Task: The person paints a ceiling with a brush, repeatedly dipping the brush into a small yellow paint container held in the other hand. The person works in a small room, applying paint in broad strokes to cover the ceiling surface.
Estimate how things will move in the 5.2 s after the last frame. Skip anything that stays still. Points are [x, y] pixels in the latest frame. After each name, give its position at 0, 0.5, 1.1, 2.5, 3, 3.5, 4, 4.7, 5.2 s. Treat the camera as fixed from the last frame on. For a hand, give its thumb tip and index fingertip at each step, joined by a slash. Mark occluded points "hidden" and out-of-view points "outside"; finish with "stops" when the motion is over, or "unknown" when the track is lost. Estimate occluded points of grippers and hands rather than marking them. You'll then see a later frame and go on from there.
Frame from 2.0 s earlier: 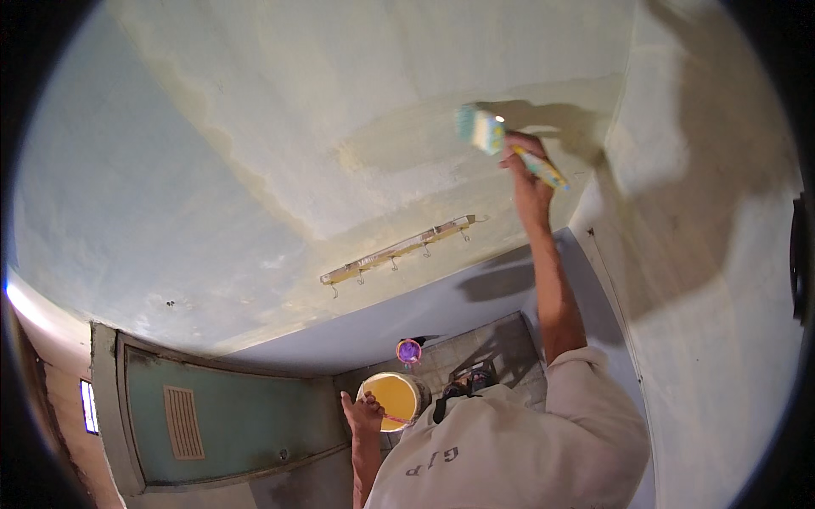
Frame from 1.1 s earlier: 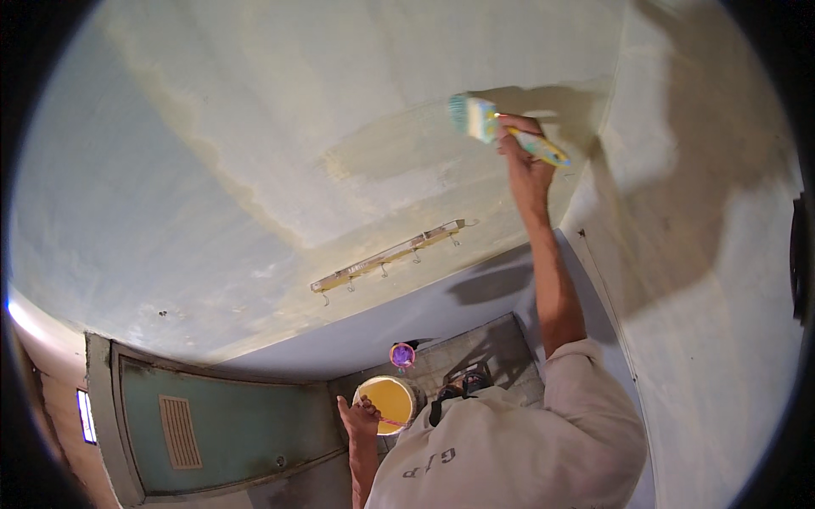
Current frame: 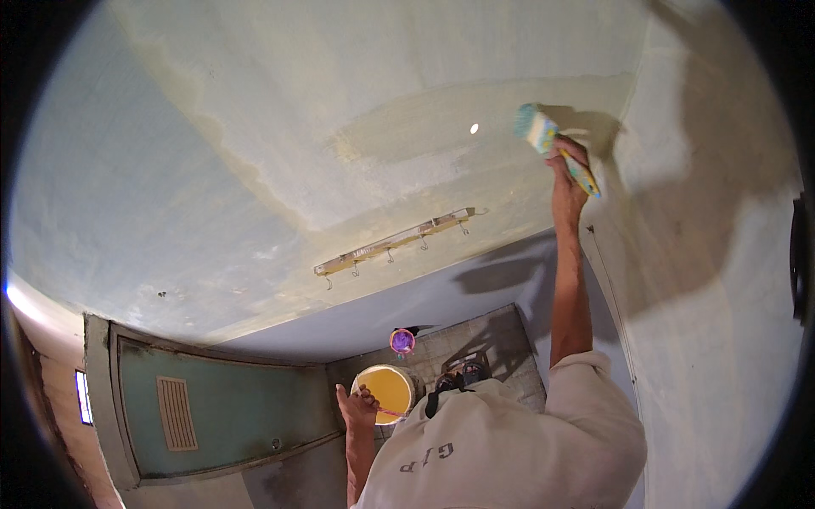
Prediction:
paintbrush with teal bristles and yellow-blue handle: [558, 149] [453, 181] [504, 161] [415, 156] [479, 144] [534, 127] [466, 186] [503, 189] [494, 202]
right hand: [554, 154]/[555, 145] [445, 187]/[443, 175] [498, 162]/[495, 150] [409, 162]/[409, 147] [467, 152]/[465, 132] [529, 134]/[530, 121] [454, 202]/[455, 183] [491, 198]/[491, 185] [489, 207]/[491, 199]

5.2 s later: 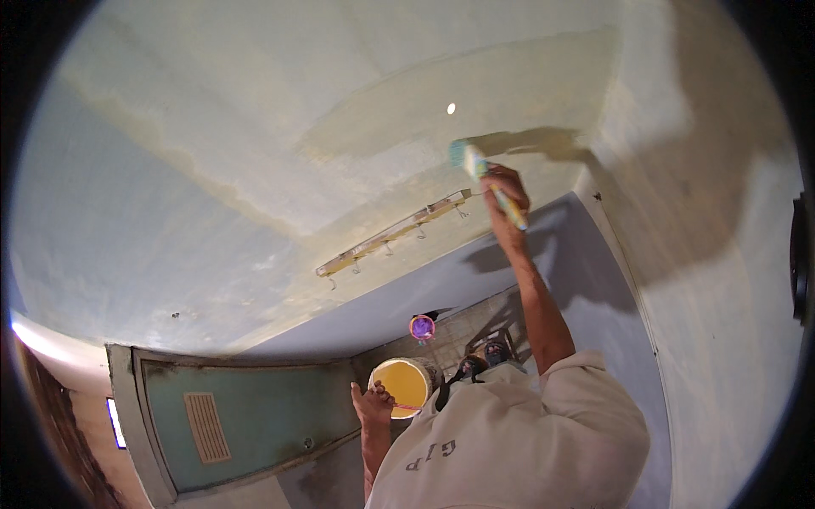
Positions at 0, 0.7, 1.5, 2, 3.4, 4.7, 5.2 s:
paintbrush with teal bristles and yellow-blue handle: [488, 182] [456, 207] [460, 177] [565, 145] [425, 301] [380, 374] [404, 351]
small white bucket of yellow paint: [400, 388] [401, 388] [401, 388] [402, 386] [398, 384] [373, 395] [367, 395]
left hand: [350, 382]/[377, 382] [351, 381]/[378, 383] [353, 380]/[379, 381] [354, 379]/[380, 380] [355, 372]/[381, 373] [316, 380]/[355, 367] [308, 387]/[346, 374]
right hand: [484, 187]/[485, 179] [453, 216]/[450, 205] [457, 186]/[454, 171] [554, 148]/[557, 138] [420, 307]/[420, 297] [365, 376]/[357, 375] [408, 345]/[405, 342]

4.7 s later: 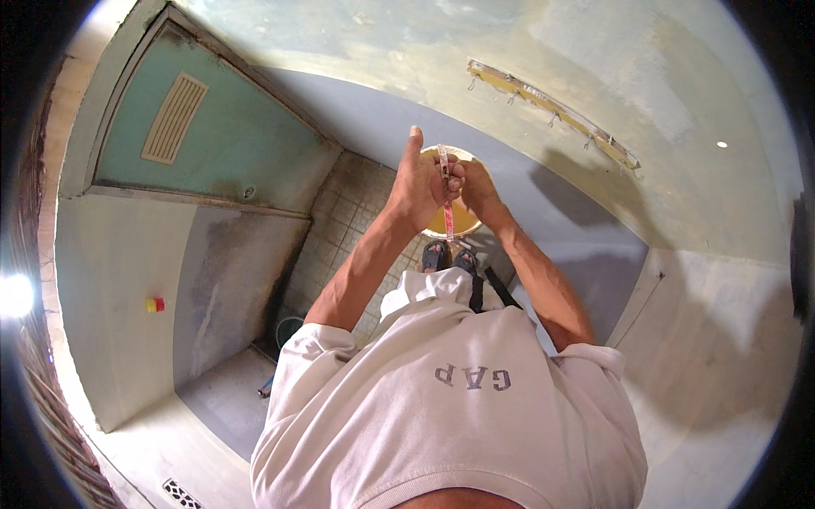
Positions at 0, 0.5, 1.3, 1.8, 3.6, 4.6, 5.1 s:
paintbrush with teal bristles and yellow-blue handle: [455, 182] [496, 187] [640, 71] [690, 127] [684, 107] [662, 77] [568, 5]
small white bucket of yellow paint: [446, 193] [438, 188] [418, 208] [408, 214] stops
left hand: [410, 128]/[457, 156] [389, 127]/[440, 152] [382, 165]/[408, 184] [369, 177]/[396, 194] stops
right hand: [441, 171]/[431, 163] [511, 187]/[500, 181] [628, 68]/[646, 54] [686, 124]/[695, 116] [675, 101]/[685, 88] [644, 69]/[657, 55] [549, 6]/outside

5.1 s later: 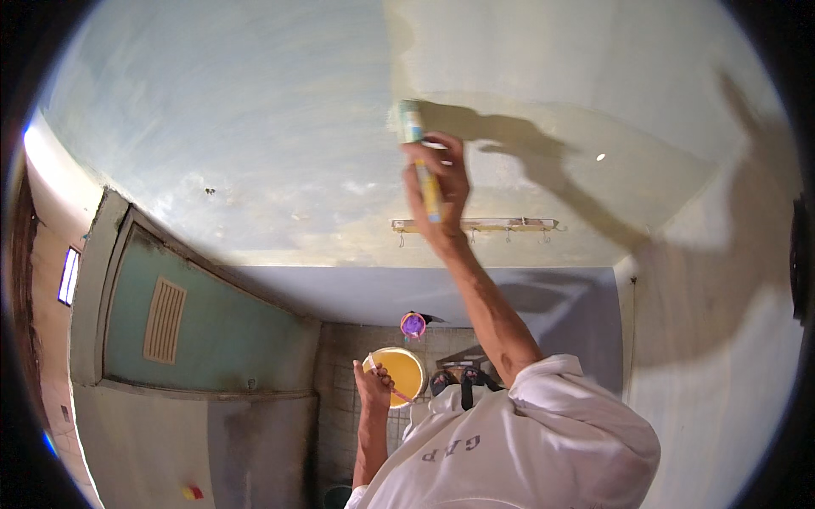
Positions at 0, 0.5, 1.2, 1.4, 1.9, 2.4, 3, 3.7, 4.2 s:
paintbrush with teal bristles and yellow-blue handle: [420, 159] [478, 159] [608, 181] [576, 183] [521, 188] [408, 183] [511, 188] [456, 172] [347, 164]
right hand: [408, 168]/[407, 149] [454, 176]/[456, 153] [603, 182]/[606, 170] [566, 185]/[568, 168] [516, 194]/[514, 179] [398, 194]/[390, 182] [502, 195]/[501, 176] [441, 179]/[437, 161] [339, 171]/[332, 160]

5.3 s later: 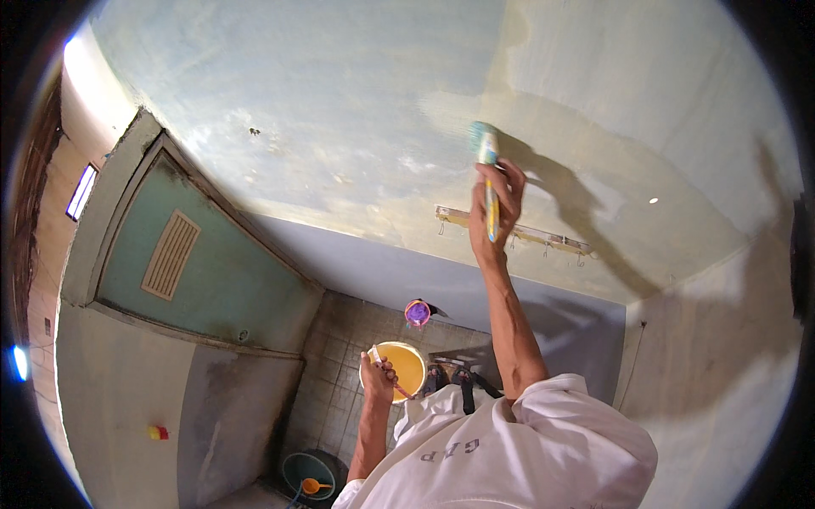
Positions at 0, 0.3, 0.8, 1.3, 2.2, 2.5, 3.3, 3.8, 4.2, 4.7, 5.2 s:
paintbrush with teal bristles and yellow-blue handle: [490, 179] [471, 180] [473, 184] [426, 191] [428, 196] [458, 203] [427, 193] [463, 194] [489, 198] [514, 306] [419, 328]
small white bucket of yellow paint: [396, 372] [394, 372] [394, 373] [395, 372] [395, 374] [395, 376] [396, 373] [396, 373] [397, 371] [402, 367] [412, 346]
left hand: [359, 352]/[383, 358] [359, 354]/[382, 360] [359, 354]/[382, 360] [360, 357]/[383, 363] [359, 360]/[381, 365] [359, 357]/[381, 363] [360, 353]/[382, 360] [362, 353]/[384, 360] [363, 349]/[384, 357] [368, 338]/[398, 349] [373, 311]/[412, 322]
right hand: [482, 184]/[479, 167] [457, 186]/[455, 170] [465, 187]/[463, 173] [417, 197]/[413, 182] [414, 202]/[412, 188] [447, 208]/[445, 199] [416, 197]/[413, 186] [446, 199]/[448, 182] [475, 198]/[478, 185] [511, 304]/[504, 294] [415, 337]/[410, 333]

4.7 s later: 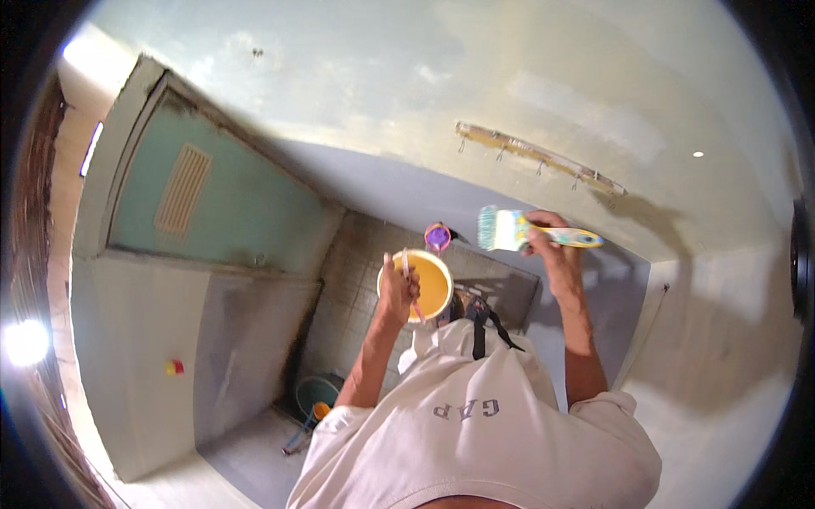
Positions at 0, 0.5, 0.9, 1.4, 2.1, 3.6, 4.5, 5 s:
paintbrush with teal bristles and yellow-blue handle: [536, 233] [437, 245] hidden hidden hidden [560, 167] [633, 194] [638, 196]
small white bucket of yellow paint: [416, 285] [426, 265] [426, 262] [425, 257] [423, 263] [415, 277] [407, 277] [415, 283]
left hand: [383, 253]/[414, 266] [387, 226]/[428, 239] [380, 216]/[421, 232] [371, 217]/[418, 228] [362, 220]/[413, 232] [367, 248]/[398, 259] [359, 251]/[387, 261] [368, 254]/[396, 266]
right hand: [533, 230]/[527, 219] [432, 254]/[427, 250] [413, 240]/[408, 236] [411, 238]/[411, 238] [408, 247]/[398, 242] [554, 175]/[563, 156] [623, 196]/[633, 182] [632, 198]/[637, 190]

